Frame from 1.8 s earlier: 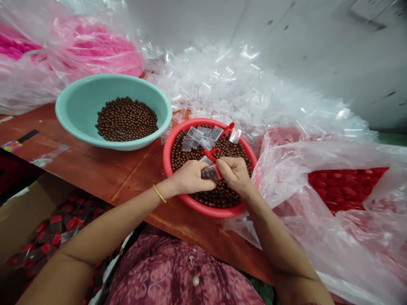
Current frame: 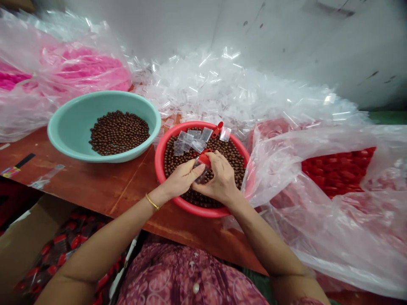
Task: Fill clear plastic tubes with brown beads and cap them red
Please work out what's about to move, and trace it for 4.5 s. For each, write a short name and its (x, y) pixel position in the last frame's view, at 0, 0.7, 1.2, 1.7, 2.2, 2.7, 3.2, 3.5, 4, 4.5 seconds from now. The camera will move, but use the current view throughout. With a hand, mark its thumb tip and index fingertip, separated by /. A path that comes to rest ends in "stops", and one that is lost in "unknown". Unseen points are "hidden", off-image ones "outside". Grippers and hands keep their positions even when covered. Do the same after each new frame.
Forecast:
clear plastic tube: (199, 167) (196, 169) (173, 172) hidden hidden hidden hidden hidden hidden hidden
red plastic cap: (204, 158) (200, 160) (178, 164) hidden hidden hidden hidden hidden hidden hidden
clear plastic tube: hidden hidden (194, 168) (194, 168) (195, 165) (191, 167) (207, 169) (214, 165) (206, 167) (204, 166)
red plastic cap: (218, 129) (218, 129) (218, 129) (214, 132) (199, 156) (220, 129) (234, 141) (246, 151) (232, 154) (217, 161)
left hand: (206, 166)/(209, 168) (205, 166)/(204, 158) (177, 167)/(178, 155) (92, 202)/(93, 190) (197, 170)/(189, 166) (190, 168)/(185, 171) (206, 174)/(209, 174) (216, 172)/(216, 163) (210, 174)/(207, 165) (207, 174)/(205, 164)
right hand: (192, 178)/(198, 154) (190, 178)/(198, 162) (193, 181)/(194, 157) (216, 135)/(212, 132) (201, 160)/(203, 164) (216, 133)/(216, 133) unknown

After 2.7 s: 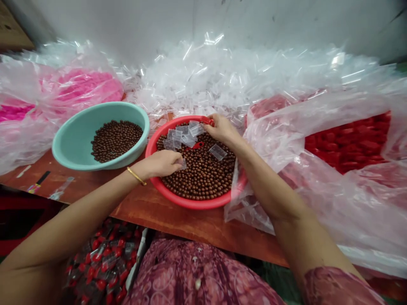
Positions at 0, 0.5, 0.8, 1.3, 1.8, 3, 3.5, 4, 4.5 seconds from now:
clear plastic tube: (182, 164) (201, 163) (202, 158) (191, 161) (189, 161) (186, 161) (187, 159) (188, 162) (189, 167)
red plastic cap: (207, 121) (220, 131) (230, 139) (215, 144) (199, 154) (212, 150) (197, 151) (192, 154) (193, 162)
left hand: (180, 165)/(177, 168) (200, 168)/(204, 168) (203, 165)/(204, 156) (194, 168)/(193, 159) (191, 168)/(191, 159) (189, 168)/(193, 159) (191, 167)/(193, 159) (192, 167)/(195, 160) (195, 174)/(194, 168)

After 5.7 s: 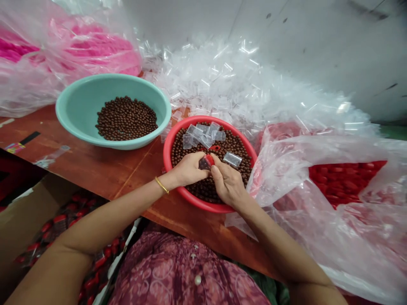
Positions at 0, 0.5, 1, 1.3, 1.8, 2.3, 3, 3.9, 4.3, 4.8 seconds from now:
clear plastic tube: (203, 164) (212, 177) (208, 176) (104, 201) hidden hidden hidden hidden hidden hidden
red plastic cap: (210, 160) (221, 176) (218, 174) (111, 193) hidden hidden hidden hidden hidden hidden
clear plastic tube: (233, 159) (233, 159) (233, 158) (233, 158) (207, 171) (204, 165) (226, 159) (213, 160) stops
red plastic cap: (215, 148) (215, 148) (215, 148) (215, 148) (215, 147) (232, 137) (246, 134) (241, 150) (229, 153) (239, 149)
left hand: (210, 172)/(207, 169) (213, 185)/(209, 183) (218, 182)/(210, 178) (114, 196)/(111, 195) (198, 170)/(196, 167) (200, 167)/(194, 165) (224, 168)/(227, 161) (217, 170)/(216, 164) (215, 172)/(216, 166) (213, 169)/(216, 166)
right hand: (215, 169)/(206, 156) (240, 143)/(212, 136) (244, 145)/(212, 134) (230, 163)/(235, 154) (213, 151)/(213, 147) (238, 143)/(230, 141) (242, 139)/(242, 139) (239, 149)/(237, 148) (228, 156)/(228, 155) (226, 155)/(229, 157)

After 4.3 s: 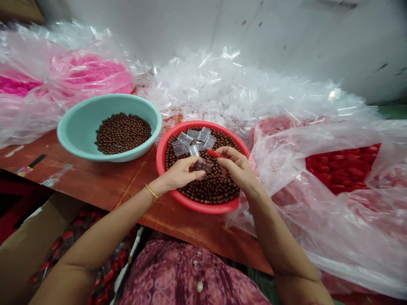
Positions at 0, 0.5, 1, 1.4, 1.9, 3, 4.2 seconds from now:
clear plastic tube: (203, 165) (203, 165) (204, 168) (199, 167) (194, 171) (202, 171) (195, 163)
red plastic cap: (214, 154) (226, 149) (209, 162) (203, 158) (194, 164) (203, 156) (200, 155)
left hand: (206, 173)/(207, 168) (204, 171)/(207, 168) (205, 176)/(208, 173) (205, 174)/(208, 170) (201, 167)/(203, 167) (208, 177)/(206, 169) (203, 163)/(200, 166)
right hand: (215, 157)/(216, 156) (215, 157)/(218, 158) (208, 155)/(210, 161) (207, 167)/(204, 169) (200, 168)/(197, 158) (208, 166)/(210, 177) (193, 181)/(198, 150)

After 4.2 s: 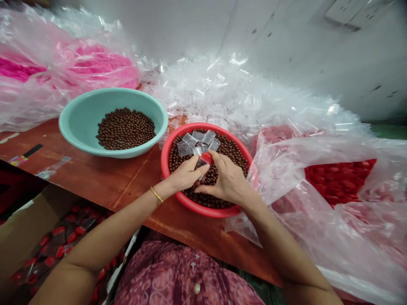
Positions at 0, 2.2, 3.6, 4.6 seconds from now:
bunch of red plastic caps: hidden (249, 140) (229, 146) (229, 146)
clear plastic tube: hidden (204, 151) (214, 168) (223, 169)
left hand: (209, 165)/(205, 168) (205, 156)/(195, 155) (216, 175)/(213, 170) (225, 176)/(223, 170)
right hand: (198, 183)/(206, 152) (246, 150)/(245, 135) (224, 157)/(222, 159) (248, 153)/(247, 154)

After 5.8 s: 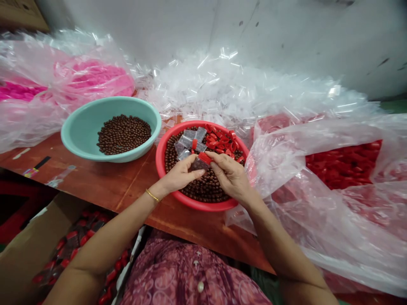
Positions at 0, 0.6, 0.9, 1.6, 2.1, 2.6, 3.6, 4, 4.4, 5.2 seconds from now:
clear plastic tube: (199, 165) (197, 169) (199, 170) (201, 173) (201, 174) (202, 171) (206, 183) (200, 175) (96, 224) hidden
red plastic cap: (205, 158) (202, 162) (205, 164) (206, 168) (207, 169) (207, 166) (212, 182) (207, 170) (102, 216) hidden
red plastic cap: hidden hidden hidden hidden hidden hidden hidden hidden (229, 163) (234, 153)
left hand: (207, 171)/(207, 165) (200, 176)/(201, 171) (200, 178)/(196, 175) (199, 181)/(197, 177) (201, 182)/(199, 178) (201, 179)/(198, 177) (205, 190)/(204, 182) (204, 181)/(200, 177) (102, 213)/(101, 217) (197, 169)/(196, 173)
right hand: (213, 164)/(204, 153) (209, 171)/(200, 158) (211, 173)/(202, 160) (213, 177)/(203, 163) (213, 178)/(205, 165) (212, 175)/(204, 163) (212, 151)/(198, 143) (234, 140)/(204, 133) (233, 166)/(230, 163) (233, 159)/(233, 153)

